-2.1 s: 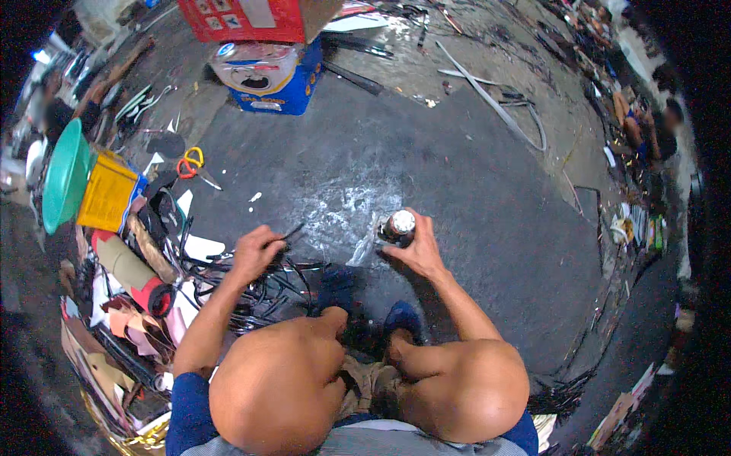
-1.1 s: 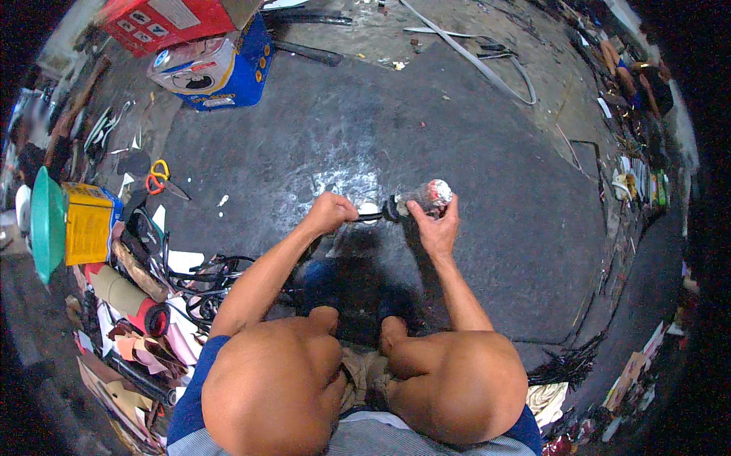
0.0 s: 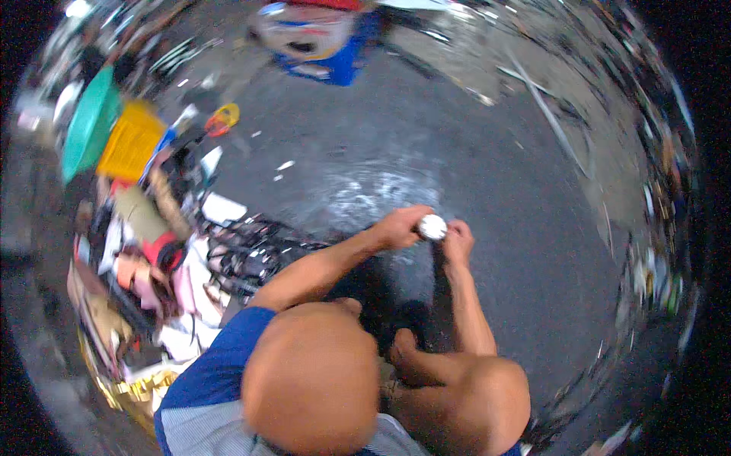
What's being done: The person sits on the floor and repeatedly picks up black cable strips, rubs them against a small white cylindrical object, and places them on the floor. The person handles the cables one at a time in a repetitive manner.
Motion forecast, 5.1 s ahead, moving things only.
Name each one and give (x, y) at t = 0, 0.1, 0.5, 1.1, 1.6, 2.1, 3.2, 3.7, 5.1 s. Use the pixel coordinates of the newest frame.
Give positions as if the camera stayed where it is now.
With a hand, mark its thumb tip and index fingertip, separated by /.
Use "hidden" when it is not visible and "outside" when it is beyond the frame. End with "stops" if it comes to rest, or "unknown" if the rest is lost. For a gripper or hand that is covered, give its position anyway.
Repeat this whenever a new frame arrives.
small bottle with white end: (429, 228) (428, 227) (419, 229) (446, 231) (446, 231) (468, 215) (426, 223) stops
black strip: (348, 236) (345, 231) (507, 248) (630, 184) (553, 238) stops
black strip: hidden hidden hidden hidden hidden (377, 233) (355, 225) (344, 228) (542, 202)
left hand: (421, 236)/(433, 217) (420, 234)/(435, 215) (420, 237)/(431, 218) (211, 196)/(200, 187) (238, 171)/(236, 165) (395, 223)/(404, 215) (424, 240)/(432, 214) (426, 236)/(428, 214) (330, 251)/(318, 257)
right hand: (446, 232)/(446, 225) (459, 228)/(465, 227) (657, 289)/(658, 264) (671, 237)/(669, 242) (435, 254)/(459, 244) (449, 216)/(468, 214) (416, 235)/(436, 217) (429, 228)/(436, 225) (545, 245)/(546, 247)

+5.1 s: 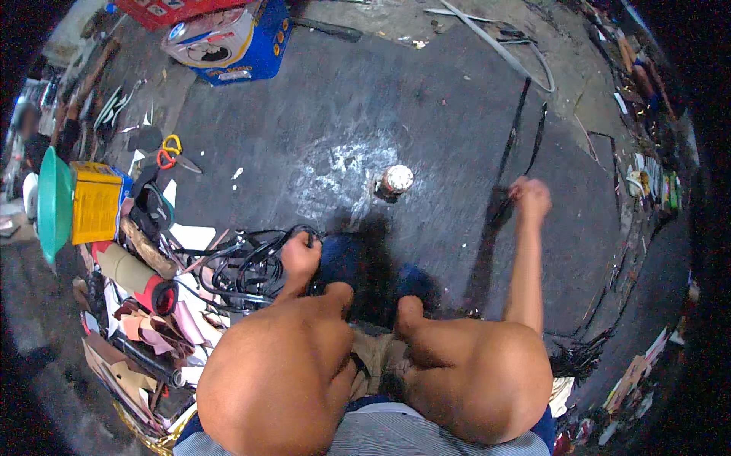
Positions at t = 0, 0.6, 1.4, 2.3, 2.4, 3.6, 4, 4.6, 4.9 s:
small bottle with white end: (394, 181) (394, 181) (447, 182) (445, 178) (455, 174) (390, 186) (397, 183) stops
black strip: (304, 236) (308, 182) (330, 177) (351, 219) (354, 217) (332, 209) (339, 193) (530, 133) (545, 62)
left hand: (312, 235)/(302, 244) (297, 210)/(293, 206) (347, 148)/(345, 138) (377, 208)/(372, 203) (374, 205)/(375, 195) (387, 191)/(393, 165) (400, 196)/(401, 171) (392, 197)/(398, 169) (323, 241)/(330, 222)
right hand: (529, 175)/(531, 177) (384, 207)/(408, 172) (454, 177)/(450, 180) (453, 178)/(445, 176) (454, 174)/(460, 169) (392, 200)/(402, 174) (407, 188)/(415, 178) (654, 121)/(645, 94) (639, 49)/(641, 48)

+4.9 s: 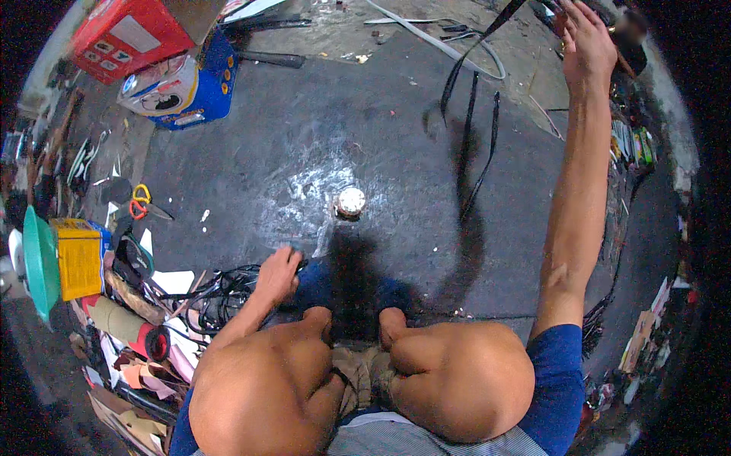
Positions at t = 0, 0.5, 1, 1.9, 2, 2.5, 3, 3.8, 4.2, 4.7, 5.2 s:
small bottle with white end: (351, 203) (351, 203) (376, 183) (402, 189) (388, 187) (349, 208) (348, 206) (348, 205) (348, 205) (362, 193) (360, 194)
black strip: (471, 49) (429, 130) stops
black strip: hidden (274, 253) (315, 246) (300, 247) (295, 242) (265, 232) (305, 225) (468, 20) (405, 123) stops
black strip: hidden hidden hidden hidden hidden hidden hidden hidden (266, 277) (301, 232) (314, 246)
left hand: (293, 274)/(296, 255) (277, 254)/(276, 250) (327, 220)/(334, 206) (327, 217)/(332, 214) (328, 210)/(329, 210) (349, 220)/(348, 193) (348, 217)/(346, 194) (273, 286)/(268, 270) (269, 274)/(267, 271) (319, 215)/(314, 216) (331, 224)/(336, 208)
right hand: (569, 5)/(571, 4) (407, 212)/(421, 198) (363, 195)/(380, 177) (388, 195)/(411, 184) (374, 196)/(397, 182) (356, 220)/(365, 192) (390, 190)/(403, 189) (535, 21)/(544, 24) (391, 203)/(405, 189) (352, 206)/(366, 187) (349, 202)/(374, 180)

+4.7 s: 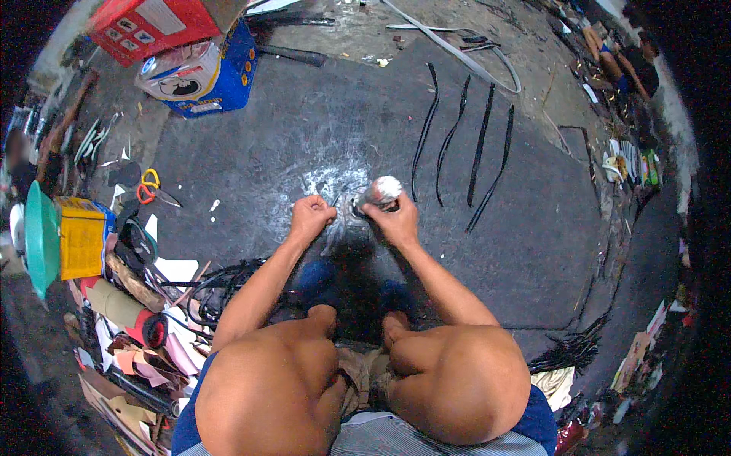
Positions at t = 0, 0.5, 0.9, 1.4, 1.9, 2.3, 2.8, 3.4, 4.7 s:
small bottle with white end: (379, 195) (378, 195) (417, 199) (367, 203) (368, 205) (366, 204) (370, 204) (370, 204) (389, 190)
black strip: (314, 228) (326, 244) (319, 230) (318, 229) (316, 230) (440, 198) (477, 70) (409, 120) (409, 120)
black strip: hidden hidden hidden hidden hidden hidden hidden (236, 286) (279, 234)
left hand: (334, 213)/(329, 213) (346, 223)/(352, 207) (346, 218)/(346, 217) (356, 214)/(358, 190) (371, 218)/(369, 192) (369, 216)/(368, 192) (280, 230)/(272, 208) (237, 283)/(231, 278) (314, 225)/(309, 213)
right hand: (368, 207)/(384, 190) (368, 203)/(394, 183) (406, 203)/(432, 191) (361, 217)/(377, 190) (378, 210)/(387, 200) (538, 196)/(536, 173) (548, 18)/(543, 9) (398, 192)/(407, 189) (379, 195)/(401, 186)

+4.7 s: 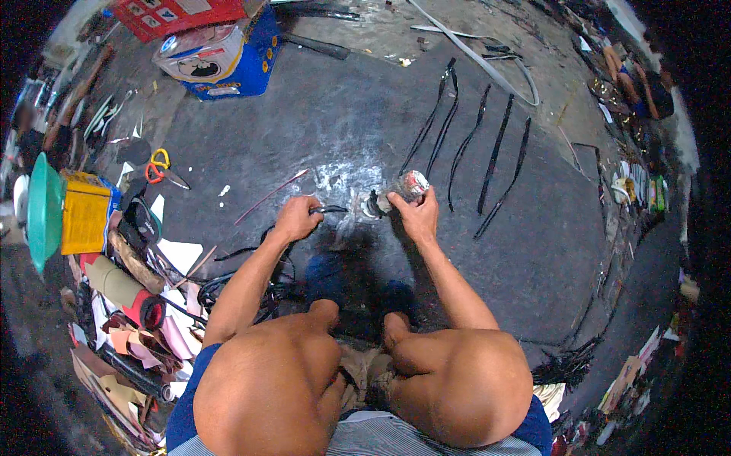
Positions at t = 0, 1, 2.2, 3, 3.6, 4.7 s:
small bottle with white end: (402, 190) (406, 190) (378, 200) (379, 201) (373, 202) (384, 191)
black strip: (288, 225) (328, 235) (312, 221) (510, 186) (547, 185) (541, 197)
black strip: hidden hidden hidden hidden (284, 284) (335, 235)
left hand: (324, 218)/(320, 206) (352, 219)/(358, 208) (376, 219)/(377, 189) (375, 217)/(378, 187) (285, 291)/(283, 280) (349, 222)/(359, 209)
right hand: (392, 195)/(415, 187) (394, 196)/(421, 180) (387, 215)/(396, 194) (623, 176)/(620, 161) (592, 219)/(591, 226) (375, 198)/(399, 181)

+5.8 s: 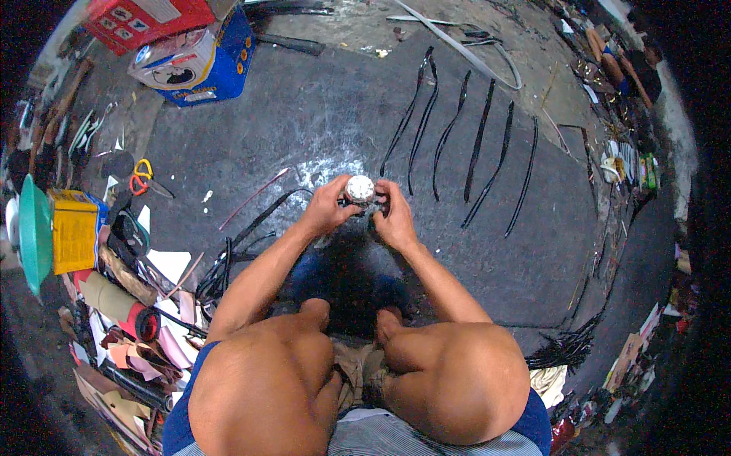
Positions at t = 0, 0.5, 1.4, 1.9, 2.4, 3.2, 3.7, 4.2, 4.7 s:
small bottle with white end: (360, 190) (358, 190) (360, 193) (360, 193) (359, 190) (416, 193) (366, 193) stops
black strip: (314, 226) (316, 224) (554, 159) (560, 202) (567, 202) stops
black strip: hidden hidden hidden (289, 188) (270, 179) (283, 222) (274, 220) (272, 219) (454, 204)
left hand: (358, 212)/(357, 181) (361, 208)/(357, 181) (335, 210)/(338, 187) (297, 219)/(299, 215) (264, 178)/(266, 168) (338, 214)/(344, 208) (345, 205)/(350, 186) (362, 208)/(363, 183) (361, 206)/(361, 184)
right hand: (375, 208)/(378, 185) (379, 200)/(389, 188) (665, 154)/(663, 142) (583, 245)/(581, 247) (364, 209)/(382, 175) (405, 194)/(432, 185) (357, 208)/(376, 179) (377, 202)/(380, 193) (582, 229)/(593, 202)

